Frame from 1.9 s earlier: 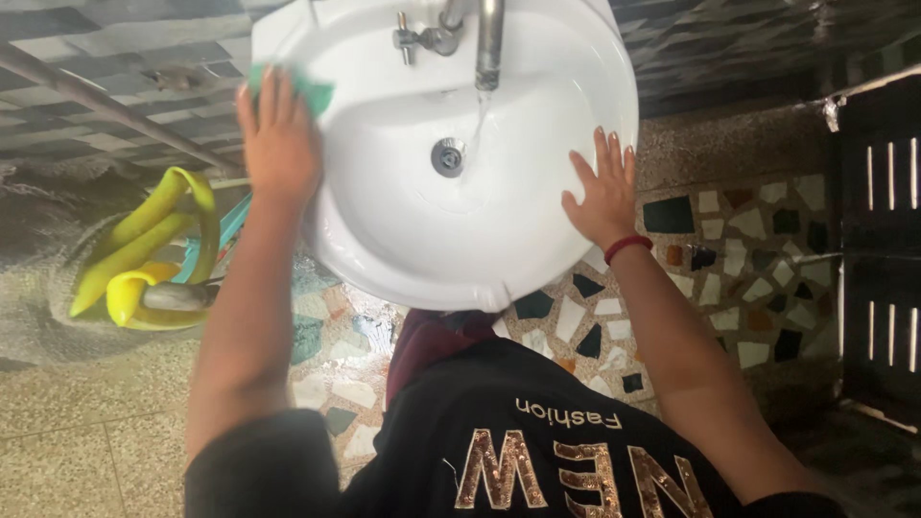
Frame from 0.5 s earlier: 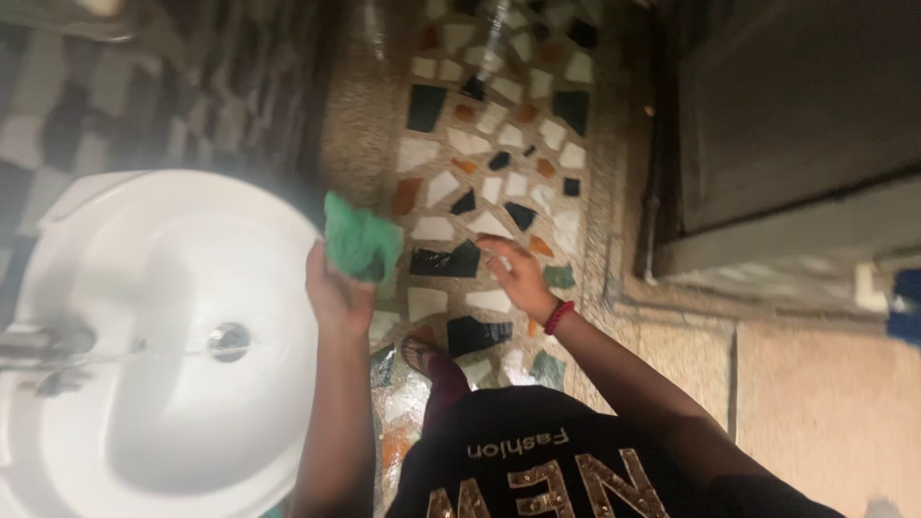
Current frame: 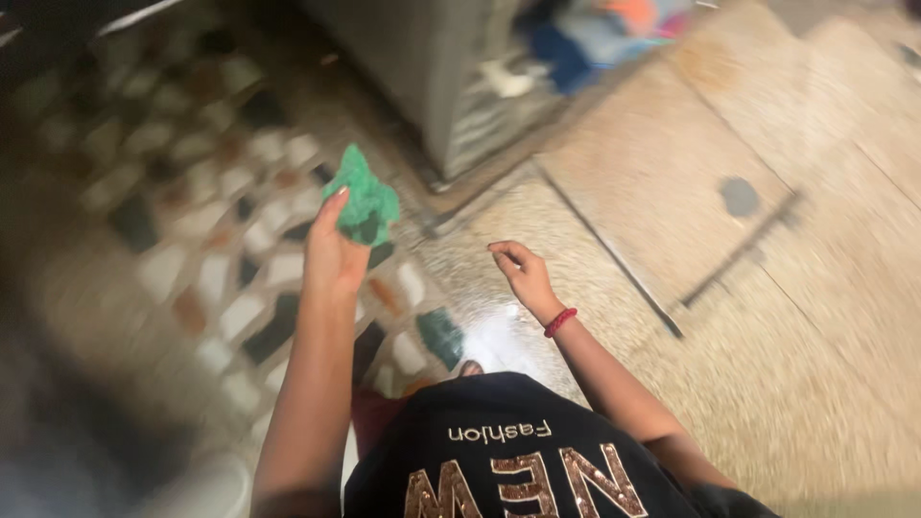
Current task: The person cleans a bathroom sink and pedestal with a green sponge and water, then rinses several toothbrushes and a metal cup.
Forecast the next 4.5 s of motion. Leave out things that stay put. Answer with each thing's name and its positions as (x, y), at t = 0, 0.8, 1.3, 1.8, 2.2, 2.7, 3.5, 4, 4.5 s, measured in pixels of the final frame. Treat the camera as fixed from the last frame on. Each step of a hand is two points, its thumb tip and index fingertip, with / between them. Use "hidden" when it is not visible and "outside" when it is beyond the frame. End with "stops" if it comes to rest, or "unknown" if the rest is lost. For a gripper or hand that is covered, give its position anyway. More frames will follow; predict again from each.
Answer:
green sponge: (363, 199) (681, 64) outside outside outside outside outside outside outside
left hand: (340, 196)/(352, 183) (668, 46)/(680, 45) outside outside outside outside outside outside outside
right hand: (498, 259)/(492, 252) (791, 29)/(788, 21) outside unknown

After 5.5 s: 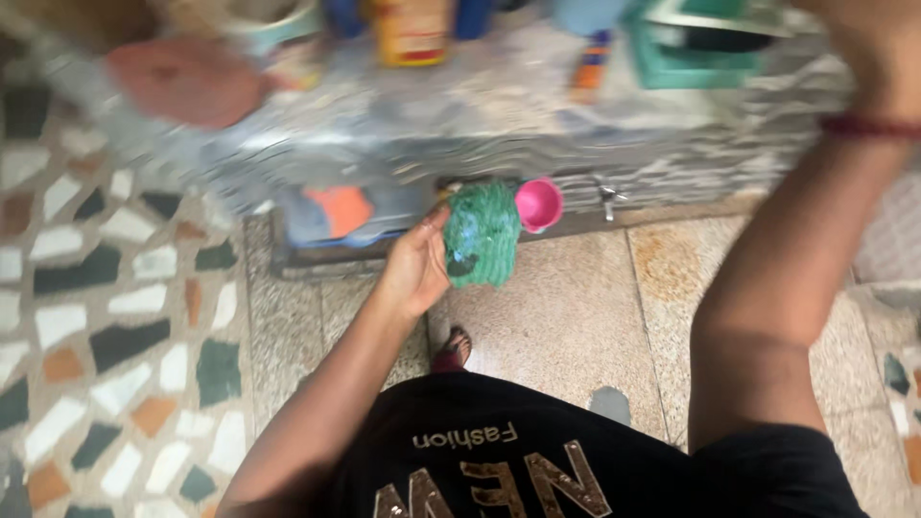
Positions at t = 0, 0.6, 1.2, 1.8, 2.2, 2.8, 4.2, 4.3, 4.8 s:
green sponge: (481, 233) outside outside outside outside outside outside outside outside
left hand: (439, 213)/(471, 207) outside outside outside outside outside outside outside outside

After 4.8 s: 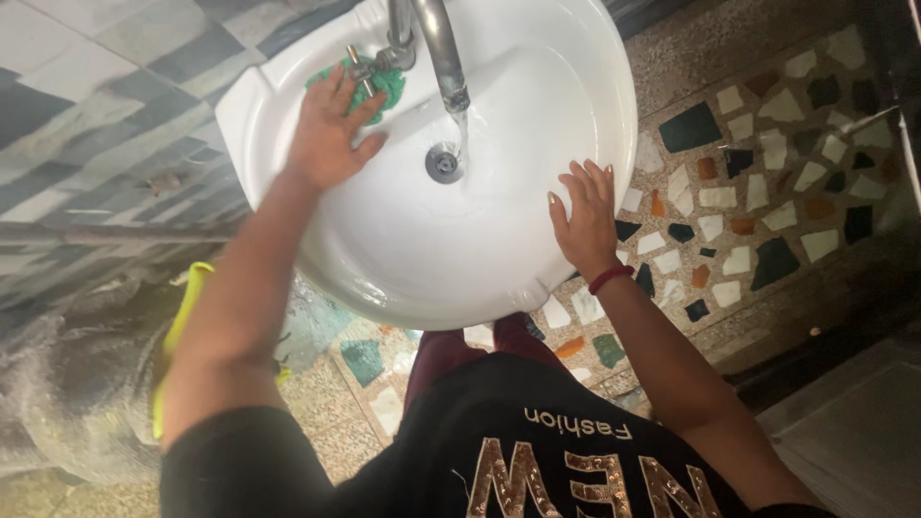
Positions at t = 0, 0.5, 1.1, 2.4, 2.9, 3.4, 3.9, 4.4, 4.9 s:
green sponge: (364, 89) (355, 72) (314, 93) outside (614, 40) (435, 20) (478, 135) (533, 214) (456, 95)
left hand: (378, 139)/(380, 94) (402, 114)/(383, 83) (312, 132)/(312, 89) (587, 11)/outside (622, 81)/(620, 46) (484, 27)/(448, 7) (505, 145)/(479, 124) (533, 236)/(526, 212) (434, 125)/(458, 97)
right hand: (552, 198)/(560, 179) (549, 199)/(561, 176) (549, 200)/(561, 178) (727, 199)/(723, 181) (740, 185)/(732, 168) (723, 196)/(711, 182) (681, 188)/(671, 172) (579, 166)/(584, 135) (572, 170)/(582, 135)

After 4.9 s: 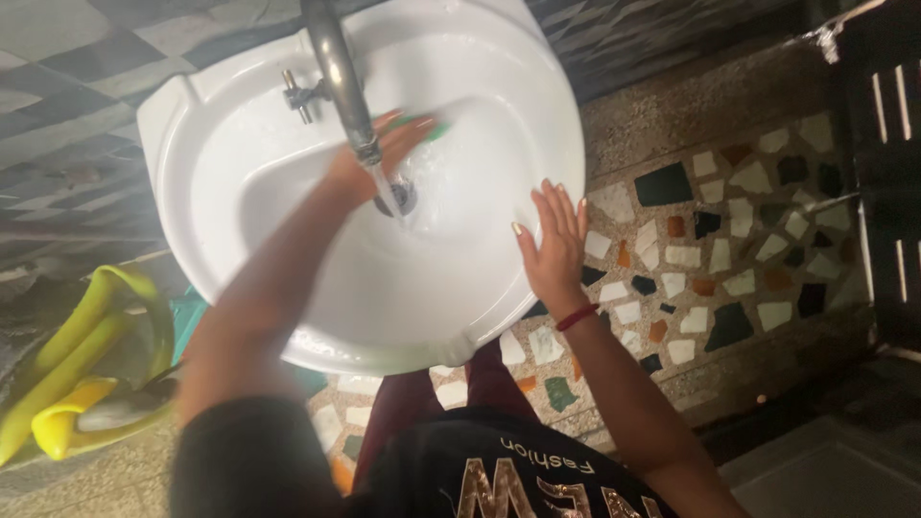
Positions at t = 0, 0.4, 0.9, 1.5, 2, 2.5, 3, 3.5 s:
green sponge: (417, 129) (310, 217) (191, 210) (424, 279) (563, 321) (482, 328) (413, 335) (351, 341)
left hand: (391, 157)/(419, 132) (343, 248)/(342, 217) (225, 234)/(190, 201) (270, 274)/(303, 263) (558, 288)/(579, 295) (559, 278)/(555, 264) (464, 304)/(462, 298) (336, 335)/(339, 323)
right hand: (519, 226)/(533, 193) (523, 224)/(537, 190) (528, 219)/(550, 182) (564, 212)/(589, 184) (671, 260)/(688, 234) (714, 476)/(693, 449) (699, 385)/(689, 364) (456, 350)/(427, 310)

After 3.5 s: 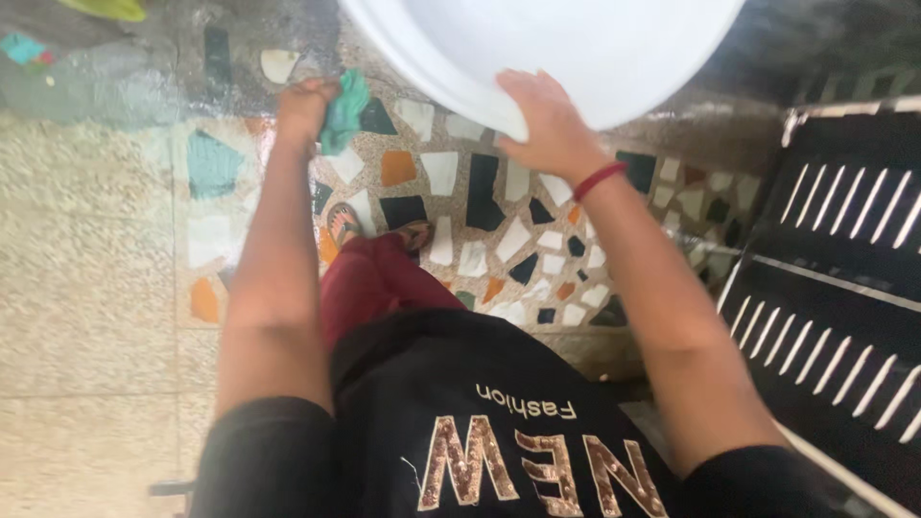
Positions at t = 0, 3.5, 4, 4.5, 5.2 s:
green sponge: (343, 111) (440, 62) outside outside outside
left hand: (333, 91)/(336, 83) (439, 47)/(436, 46) (400, 33)/outside outside outside
right hand: (501, 144)/(501, 79) (550, 121)/(555, 76) (562, 149)/(572, 96) (541, 136)/(536, 75) outside

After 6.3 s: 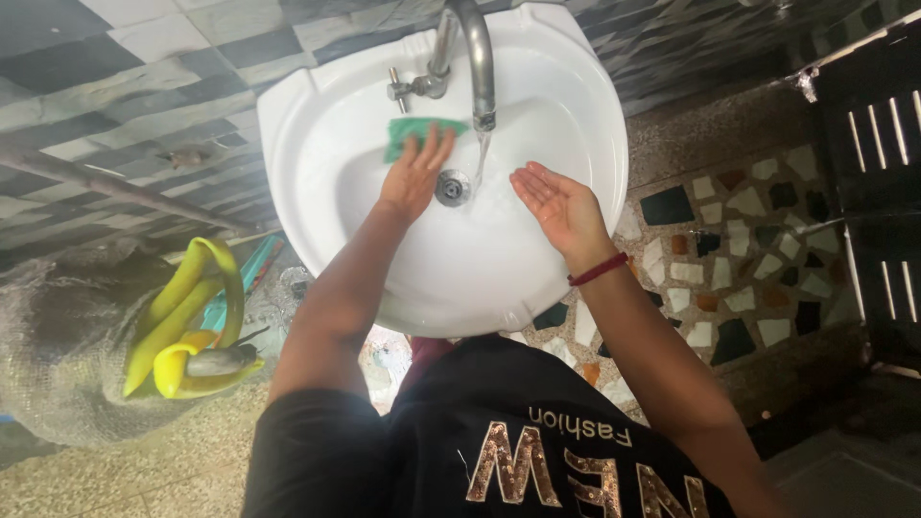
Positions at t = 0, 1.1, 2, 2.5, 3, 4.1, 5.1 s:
green sponge: (423, 137) (450, 162) (491, 237) stops
left hand: (426, 166)/(449, 132) (461, 181)/(441, 138) (476, 162)/(488, 166) unknown
right hand: (548, 173)/(530, 169) (545, 212)/(531, 210) (519, 188)/(498, 190) unknown

